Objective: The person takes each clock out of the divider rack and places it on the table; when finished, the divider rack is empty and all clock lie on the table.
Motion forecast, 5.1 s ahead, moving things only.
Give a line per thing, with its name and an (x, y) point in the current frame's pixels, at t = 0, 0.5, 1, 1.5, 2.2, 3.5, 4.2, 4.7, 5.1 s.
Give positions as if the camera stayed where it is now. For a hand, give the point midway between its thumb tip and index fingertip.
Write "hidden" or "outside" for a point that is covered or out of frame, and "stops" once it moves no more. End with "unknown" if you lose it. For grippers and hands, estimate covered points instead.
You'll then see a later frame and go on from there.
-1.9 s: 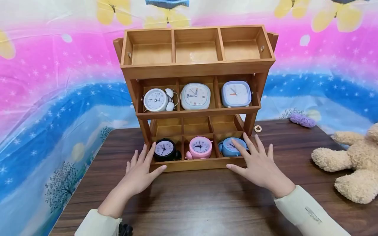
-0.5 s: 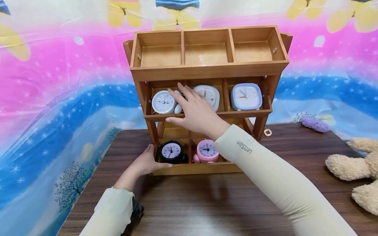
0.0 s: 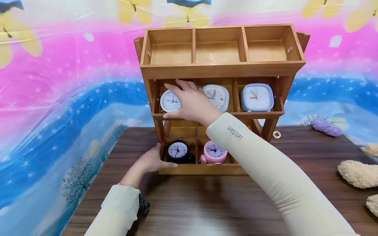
white twin-bell alarm clock: (172, 101) (172, 101) (172, 100) (171, 97) (171, 107) (179, 179) (180, 185) stops
right hand: (162, 101) (162, 103) (162, 100) (162, 94) (163, 102) (170, 175) (171, 178) stops

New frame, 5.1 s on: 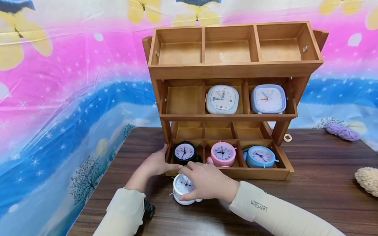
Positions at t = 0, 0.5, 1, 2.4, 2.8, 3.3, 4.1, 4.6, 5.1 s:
right hand: (176, 182) (177, 183) (176, 167) (209, 96) (212, 98) (210, 97) stops

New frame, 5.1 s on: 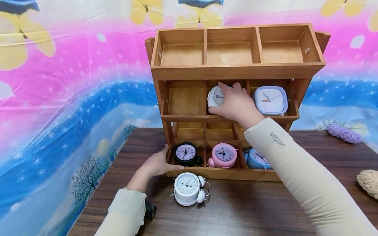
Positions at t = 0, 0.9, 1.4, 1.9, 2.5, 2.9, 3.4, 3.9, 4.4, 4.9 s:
pale blue and white rounded clock: (222, 98) (223, 96) (221, 105) (222, 131) (228, 164) (228, 179) (227, 186) (228, 190) (229, 192) (230, 193)
right hand: (210, 97) (211, 91) (209, 101) (210, 128) (215, 161) (213, 174) (213, 182) (214, 184) (214, 188) (214, 189)

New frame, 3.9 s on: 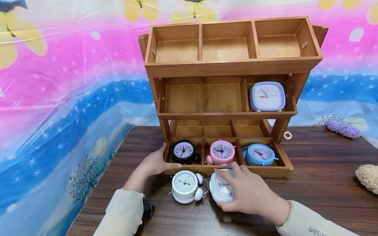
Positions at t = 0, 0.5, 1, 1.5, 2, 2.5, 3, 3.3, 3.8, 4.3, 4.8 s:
right hand: (211, 183) (211, 186) (212, 187) (212, 187) (212, 187) (210, 176) (215, 141) (221, 127) (234, 106) (250, 91) (256, 91)

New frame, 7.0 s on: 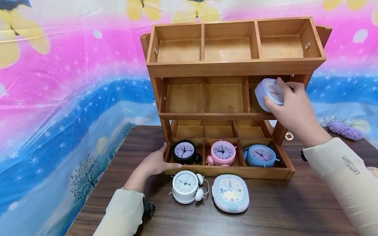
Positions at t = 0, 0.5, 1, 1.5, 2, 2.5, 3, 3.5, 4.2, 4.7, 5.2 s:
lavender square clock: (271, 95) (273, 110) (273, 143) (275, 170) (276, 188) (278, 193) (279, 194) (277, 190) stops
right hand: (264, 88) (263, 103) (259, 136) (261, 164) (259, 181) (261, 186) (262, 187) (262, 183) stops

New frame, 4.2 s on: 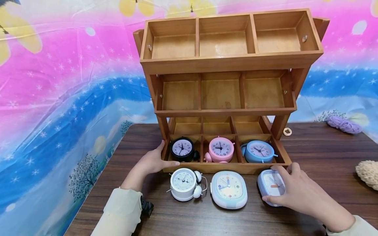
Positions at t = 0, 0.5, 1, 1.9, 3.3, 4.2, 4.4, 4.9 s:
right hand: (260, 180) (258, 180) (257, 180) (230, 153) (176, 146) (173, 148) stops

